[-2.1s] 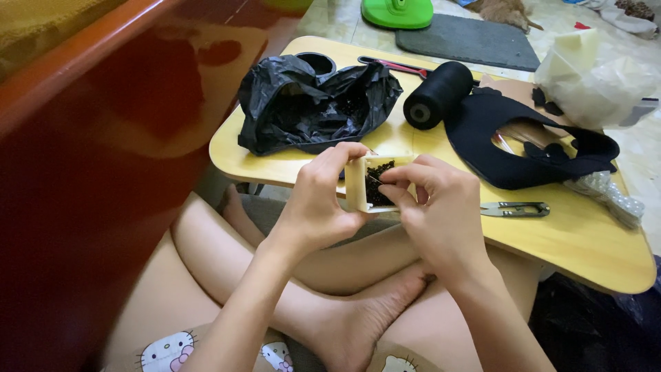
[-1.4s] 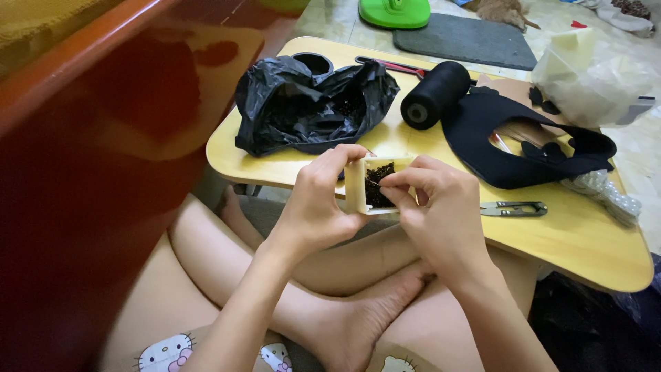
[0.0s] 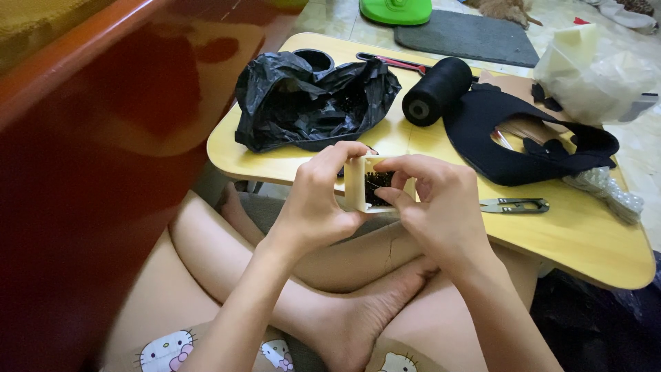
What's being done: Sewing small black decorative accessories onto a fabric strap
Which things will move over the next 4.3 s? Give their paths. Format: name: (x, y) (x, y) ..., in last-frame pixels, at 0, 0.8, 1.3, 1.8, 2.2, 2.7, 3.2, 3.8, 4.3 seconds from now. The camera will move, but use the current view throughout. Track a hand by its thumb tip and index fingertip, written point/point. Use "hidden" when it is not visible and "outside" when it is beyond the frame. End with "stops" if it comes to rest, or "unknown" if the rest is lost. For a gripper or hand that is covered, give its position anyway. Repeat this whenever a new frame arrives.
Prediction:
cream square bead container: (376, 184) (373, 182) (372, 182) (372, 182) (372, 183) (372, 182) (375, 173) (430, 136) (441, 145)
sewing needle with black thread: (375, 187) (374, 179) (375, 178) (376, 177) (377, 180) (378, 179) (396, 158) (445, 135) (456, 139)
left hand: (369, 209)/(368, 154) (364, 206)/(364, 150) (364, 206)/(364, 150) (362, 203)/(363, 150) (356, 203)/(363, 150) (358, 204)/(365, 148) (367, 197)/(370, 146) (429, 163)/(416, 128) (429, 142)/(425, 122)
right hand: (387, 199)/(376, 172) (389, 194)/(382, 184) (388, 192)/(383, 183) (391, 190)/(384, 180) (394, 191)/(390, 187) (394, 192)/(388, 185) (393, 176)/(400, 155) (445, 143)/(445, 132) (457, 146)/(455, 137)

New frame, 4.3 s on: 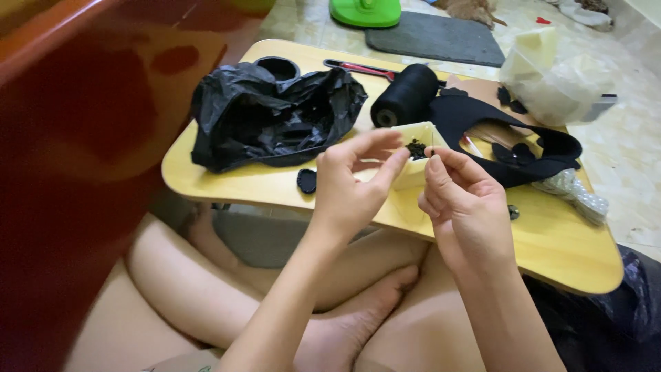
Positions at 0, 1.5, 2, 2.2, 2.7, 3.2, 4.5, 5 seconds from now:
black fabric bow with pearl: (308, 181) (318, 191) (252, 249) (250, 238) (305, 263) (301, 258) (381, 225) (375, 234)
sewing needle with black thread: (432, 151) (512, 138) (512, 143) (488, 162) hidden hidden (377, 204) (373, 200)
left hand: (405, 154)/(399, 134) (290, 216)/(290, 219) (275, 198)/(274, 206) (297, 207)/(295, 214) (353, 235)/(354, 238) (344, 224)/(346, 232) (359, 215)/(366, 210) (366, 215)/(368, 208)
right hand: (433, 158)/(430, 148) (519, 139)/(507, 154) (516, 150)/(511, 158) (493, 169)/(492, 172) (382, 195)/(378, 181) (349, 210)/(359, 242) (380, 214)/(374, 200) (377, 208)/(375, 197)

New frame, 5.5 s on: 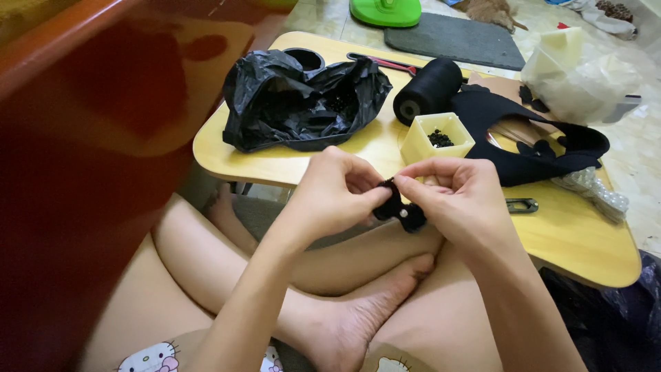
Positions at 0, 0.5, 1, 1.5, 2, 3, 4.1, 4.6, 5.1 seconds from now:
black fabric bow with pearl: (399, 210) (397, 193) (393, 183) (401, 183) (401, 182) (275, 151) (396, 162) stops
sewing needle with black thread: (393, 179) (397, 169) (397, 163) (403, 162) (401, 159) (487, 154) (374, 163) (377, 162) (385, 161)
left hand: (380, 196)/(385, 194) (386, 182)/(386, 172) (387, 168)/(396, 166) (402, 172)/(400, 167) (392, 164)/(393, 160) (244, 141)/(247, 131) (368, 157)/(372, 149) (369, 156)/(373, 148) (374, 161)/(379, 152)
right hand: (403, 188)/(399, 178) (402, 180)/(397, 168) (408, 173)/(402, 161) (410, 172)/(408, 156) (406, 165)/(412, 149) (494, 161)/(497, 166) (386, 175)/(373, 170) (386, 172)/(373, 166) (389, 173)/(379, 175)

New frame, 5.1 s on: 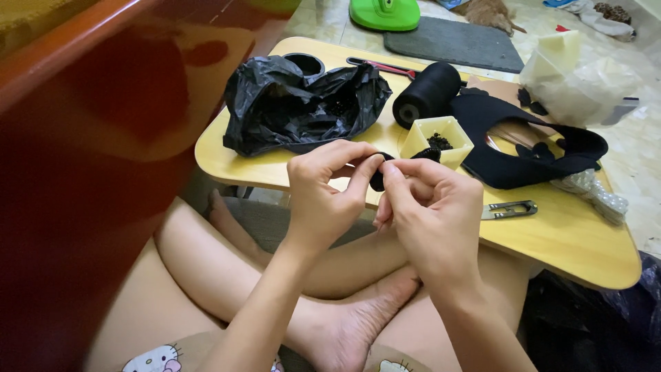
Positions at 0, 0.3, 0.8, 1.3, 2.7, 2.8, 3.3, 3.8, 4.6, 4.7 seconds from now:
black fabric bow with pearl: (397, 165) (423, 175) (405, 192) (281, 174) (388, 198) (383, 192) (368, 184) (338, 184) (374, 203) (374, 203)
sewing needle with black thread: (383, 162) (439, 157) (520, 149) (590, 142) (399, 169) (400, 177) (422, 178) (443, 179) (401, 170) (401, 170)
left hand: (373, 162)/(378, 153) (385, 174)/(388, 162) (389, 170)/(398, 173) (257, 153)/(261, 143) (391, 168)/(388, 159) (384, 162)/(383, 154) (362, 156)/(368, 149) (335, 155)/(344, 150) (380, 170)/(388, 166) (381, 171)/(389, 165)
right hand: (387, 175)/(378, 176) (397, 163)/(402, 163) (433, 146)/(433, 149) (595, 139)/(591, 146) (399, 174)/(397, 174) (402, 178)/(400, 180) (456, 225)/(458, 232) (453, 184)/(443, 183) (410, 176)/(408, 174) (408, 178)/(406, 174)

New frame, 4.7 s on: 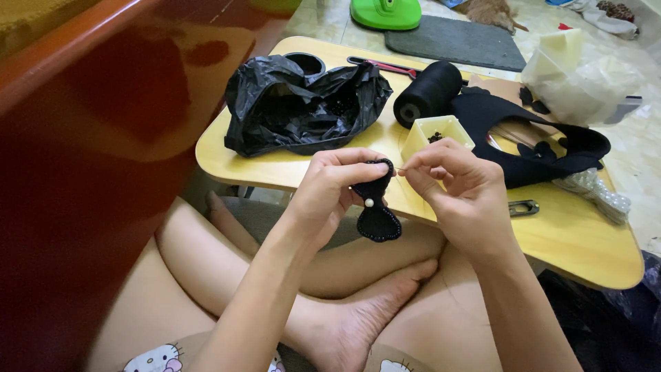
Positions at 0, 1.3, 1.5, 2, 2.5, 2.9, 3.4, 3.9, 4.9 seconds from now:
black fabric bow with pearl: (372, 202) (372, 205) (372, 207) (372, 205) (367, 202) (353, 207) (227, 187) (278, 185) (333, 207)
sewing needle with black thread: (399, 168) (400, 172) (400, 173) (398, 169) (392, 168) (395, 169) (532, 137) (491, 141) (377, 186)
left hand: (379, 169)/(388, 164) (379, 175)/(391, 172) (378, 174)/(391, 170) (378, 174)/(391, 168) (377, 171)/(388, 170) (367, 183)/(371, 184) (235, 160)/(243, 155) (285, 151)/(301, 156) (362, 183)/(362, 190)
right hand: (406, 176)/(404, 172) (405, 179)/(405, 176) (405, 178)/(403, 175) (402, 179)/(401, 170) (395, 179)/(392, 158) (421, 160)/(418, 157) (553, 134)/(548, 139) (501, 144)/(497, 145) (384, 183)/(384, 185)

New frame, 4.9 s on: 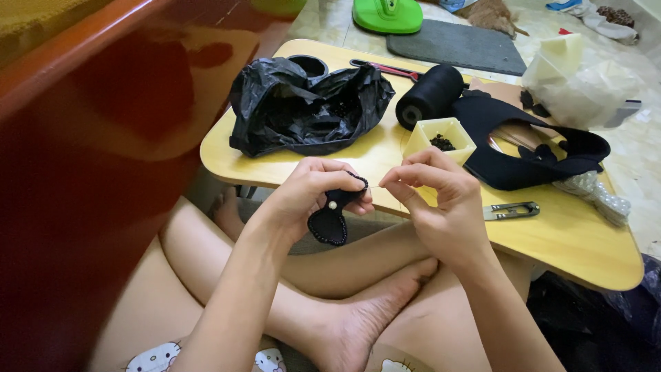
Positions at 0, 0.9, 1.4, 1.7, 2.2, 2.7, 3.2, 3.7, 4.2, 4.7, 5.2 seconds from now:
black fabric bow with pearl: (334, 207) (333, 213) (341, 208) (350, 205) (295, 169) (259, 162) (262, 152) (389, 171) (392, 185) (311, 166) (287, 169)
sewing needle with black thread: (377, 186) (376, 193) (370, 190) (369, 186) (481, 141) (488, 144) (412, 174) (437, 164) (461, 154) (487, 143) (507, 147)
left hand: (362, 183)/(362, 190) (362, 192)/(364, 199) (361, 184)/(363, 187) (367, 180)/(367, 186) (296, 145)/(303, 144) (259, 136)/(259, 137) (245, 123)/(240, 128) (373, 154)/(369, 153) (373, 159)/(371, 159) (293, 144)/(293, 145) (267, 145)/(264, 149)
right hand: (384, 183)/(384, 185) (384, 189)/(383, 190) (361, 206)/(368, 172) (366, 196)/(371, 188) (505, 137)/(490, 146) (511, 144)/(497, 155) (415, 172)/(410, 181) (405, 161)/(402, 168) (410, 173)/(408, 177) (502, 145)/(491, 153) (525, 145)/(513, 153)

